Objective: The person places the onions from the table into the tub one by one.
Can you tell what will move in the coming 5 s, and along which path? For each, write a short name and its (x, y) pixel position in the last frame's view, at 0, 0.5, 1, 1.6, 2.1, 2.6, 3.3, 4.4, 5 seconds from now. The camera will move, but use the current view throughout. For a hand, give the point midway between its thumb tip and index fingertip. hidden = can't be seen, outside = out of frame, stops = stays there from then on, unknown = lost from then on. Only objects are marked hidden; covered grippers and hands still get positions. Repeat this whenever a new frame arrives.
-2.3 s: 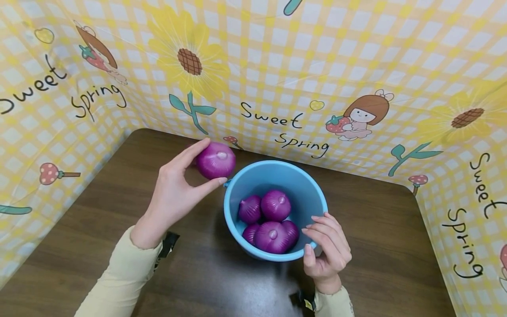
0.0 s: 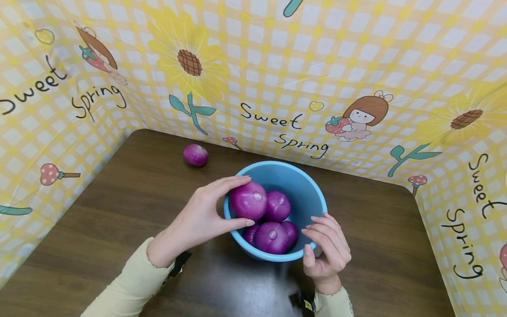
purple onion: (248, 201) (248, 217) stops
left hand: (244, 201) (244, 203) (240, 190) (230, 174) (221, 164) (215, 158) (210, 153) (202, 144) (196, 145)

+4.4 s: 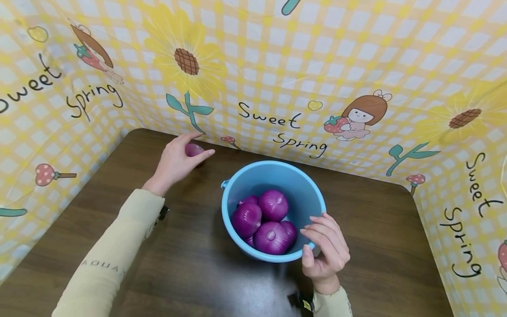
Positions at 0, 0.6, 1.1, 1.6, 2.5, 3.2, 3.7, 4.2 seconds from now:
left hand: (200, 143) (194, 145) (192, 149) (188, 149) (187, 149) (189, 148) (191, 149) (193, 150)

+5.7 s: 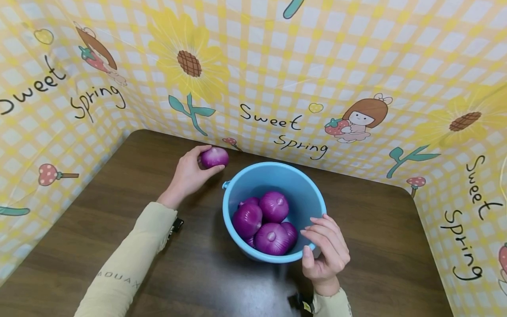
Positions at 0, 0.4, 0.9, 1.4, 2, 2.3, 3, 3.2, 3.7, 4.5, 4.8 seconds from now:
purple onion: (214, 158) (216, 159) (219, 158) (219, 155) (230, 155) (237, 157) (252, 166) (258, 172) (272, 186) (283, 200) (284, 201)
left hand: (209, 156) (211, 156) (214, 157) (213, 155) (224, 156) (230, 158) (246, 170) (251, 175) (265, 189) (280, 202) (280, 203)

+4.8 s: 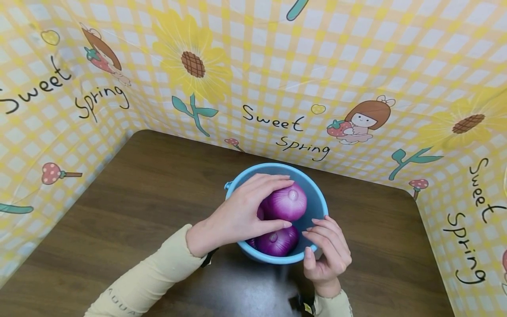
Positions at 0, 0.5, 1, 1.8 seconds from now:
purple onion: (286, 202) (297, 222) stops
left hand: (282, 203) (273, 193) (257, 187) (218, 161)

